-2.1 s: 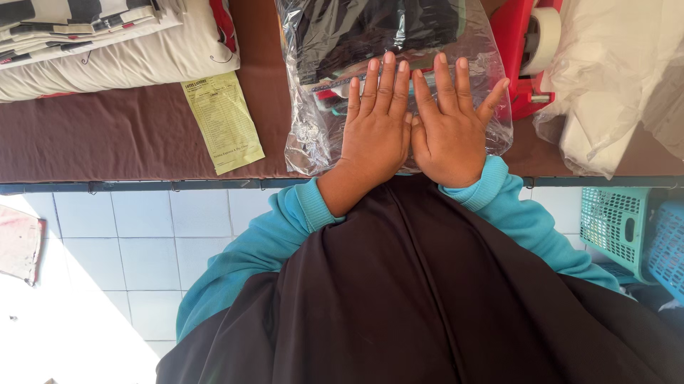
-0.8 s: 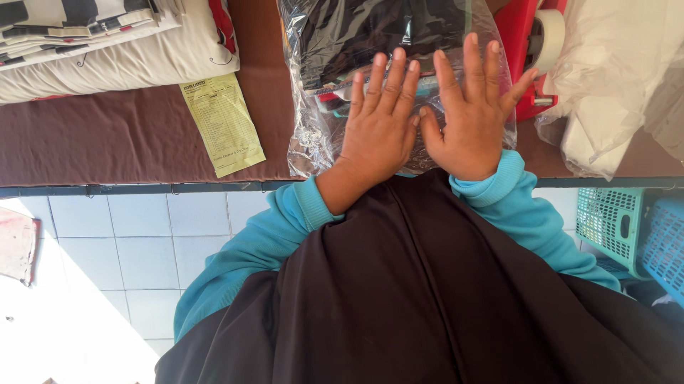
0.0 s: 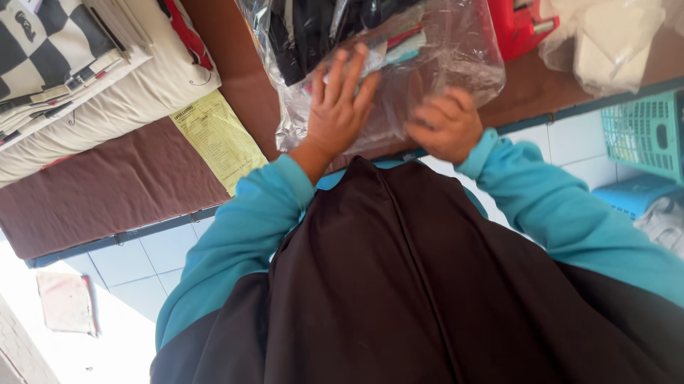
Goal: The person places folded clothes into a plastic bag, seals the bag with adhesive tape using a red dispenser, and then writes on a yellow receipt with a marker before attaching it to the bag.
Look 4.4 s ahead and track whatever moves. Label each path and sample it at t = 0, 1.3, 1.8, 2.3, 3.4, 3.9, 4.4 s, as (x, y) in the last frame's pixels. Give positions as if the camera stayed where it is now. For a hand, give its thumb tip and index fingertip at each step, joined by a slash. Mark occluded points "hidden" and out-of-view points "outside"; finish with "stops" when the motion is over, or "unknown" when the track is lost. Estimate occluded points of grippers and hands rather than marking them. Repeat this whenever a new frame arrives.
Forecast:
clear plastic bag of folded clothes: (358, 48) (366, 42) (364, 18) (371, 25) (382, 33) (365, 35) (371, 36)
left hand: (365, 101)/(370, 77) (382, 81)/(376, 93) (373, 96)/(375, 96) (387, 87)/(390, 101) (393, 77)/(394, 91) (396, 73)/(393, 92) (393, 110)/(398, 81)
right hand: (416, 129)/(409, 127) (385, 104)/(397, 76) (421, 84)/(415, 90) (532, 32)/(572, 16) (545, 66)/(547, 72) (415, 79)/(433, 62) (426, 39)/(448, 25)

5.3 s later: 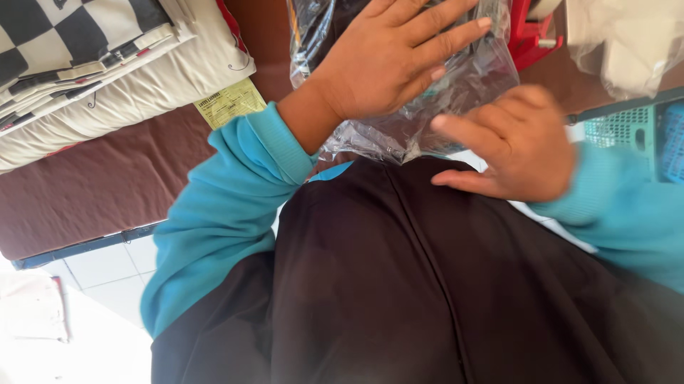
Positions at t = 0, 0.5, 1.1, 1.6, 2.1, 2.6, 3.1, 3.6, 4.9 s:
clear plastic bag of folded clothes: (393, 48) (400, 52) (397, 12) (404, 21) (399, 20) (402, 8) (397, 4) (399, 13) (393, 21)
left hand: (438, 71)/(484, 22) (404, 36)/(458, 17) (416, 66)/(422, 50) (430, 58)/(420, 54) (409, 71)/(419, 50) (423, 24)/(417, 31) (421, 22)/(415, 30) (400, 36)/(428, 36) outside
right hand: (437, 176)/(447, 130) (440, 121)/(435, 119) outside (434, 62)/(454, 24) (468, 36)/outside (468, 20)/(450, 45) (444, 33)/(465, 18) (449, 55)/(462, 48) unknown

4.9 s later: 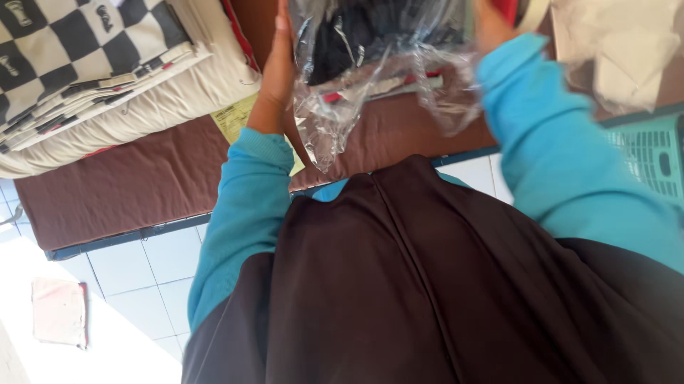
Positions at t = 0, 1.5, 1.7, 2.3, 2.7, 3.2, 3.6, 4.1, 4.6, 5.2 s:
clear plastic bag of folded clothes: (383, 45) (455, 90) (436, 98) (413, 81) (409, 66) (418, 77) (429, 79) (430, 81) (408, 102) (385, 98)
left hand: (281, 25)/outside (433, 110)/(432, 106) (412, 106)/(403, 109) (398, 113)/(389, 107) (393, 106)/(389, 102) (396, 106)/(390, 105) (405, 97)/(397, 96) (406, 102)/(399, 91) (384, 184)/(370, 186) (385, 160)/(395, 157)

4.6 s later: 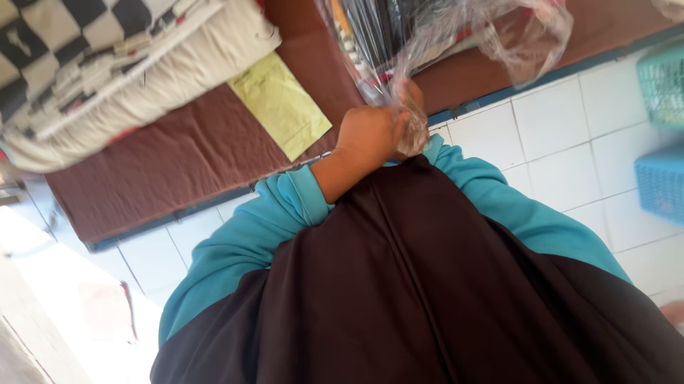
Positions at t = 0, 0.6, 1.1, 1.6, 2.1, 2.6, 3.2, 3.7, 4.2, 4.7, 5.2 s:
clear plastic bag of folded clothes: (427, 27) (408, 26) outside outside outside (444, 5) outside outside outside outside outside
left hand: (405, 127)/(390, 130) (404, 97)/(415, 93) (399, 95)/(425, 60) (414, 76)/(418, 73) (419, 67)/(421, 64) (408, 61)/(409, 56) (423, 57)/(468, 26) (418, 68)/(452, 36) (428, 30)/(431, 23) (417, 32)/(427, 19) (400, 42)/(441, 3)
right hand: (413, 102)/(414, 82) (410, 69)/(413, 55) (396, 87)/(385, 83) outside (551, 16)/(547, 29) (450, 100)/(452, 103) (436, 58)/(446, 65) (417, 51)/(416, 47) outside (572, 23)/(567, 27) (433, 69)/(434, 68)

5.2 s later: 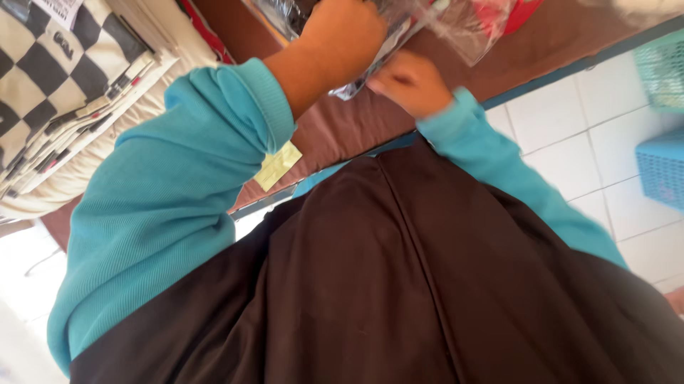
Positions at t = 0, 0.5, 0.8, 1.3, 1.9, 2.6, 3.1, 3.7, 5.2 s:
clear plastic bag of folded clothes: (347, 19) (343, 16) outside outside outside outside outside outside (397, 15)
left hand: (344, 63)/(379, 24) (357, 36)/(379, 17) (366, 72)/(355, 28) (344, 44)/(341, 10) (332, 13)/(326, 8) (329, 15)/(320, 9) (331, 10)/(319, 7) (331, 6)/(321, 5) (402, 111)/(314, 71)
right hand: (379, 88)/(382, 86) (420, 40)/(425, 55) (583, 9)/outside outside (472, 33)/(453, 55) (531, 84)/(514, 110) outside/(355, 28) (347, 17)/(326, 71) unknown

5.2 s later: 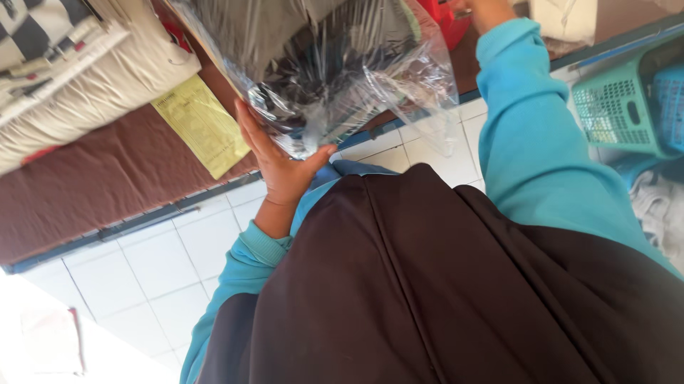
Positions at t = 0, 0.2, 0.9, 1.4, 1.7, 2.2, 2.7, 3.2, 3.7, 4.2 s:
clear plastic bag of folded clothes: (315, 59) (310, 78) (308, 89) (288, 86) (288, 79) (258, 63) (259, 56) (253, 62) (262, 70) (259, 84)
left hand: (332, 146)/(234, 106) (323, 126)/(226, 113) (307, 111)/(231, 105) (295, 118)/(242, 101) (298, 130)/(243, 100) (346, 109)/(353, 104) (364, 113)/(372, 103) (354, 107)/(357, 89) (349, 86)/(346, 80) (346, 86)/(338, 77)

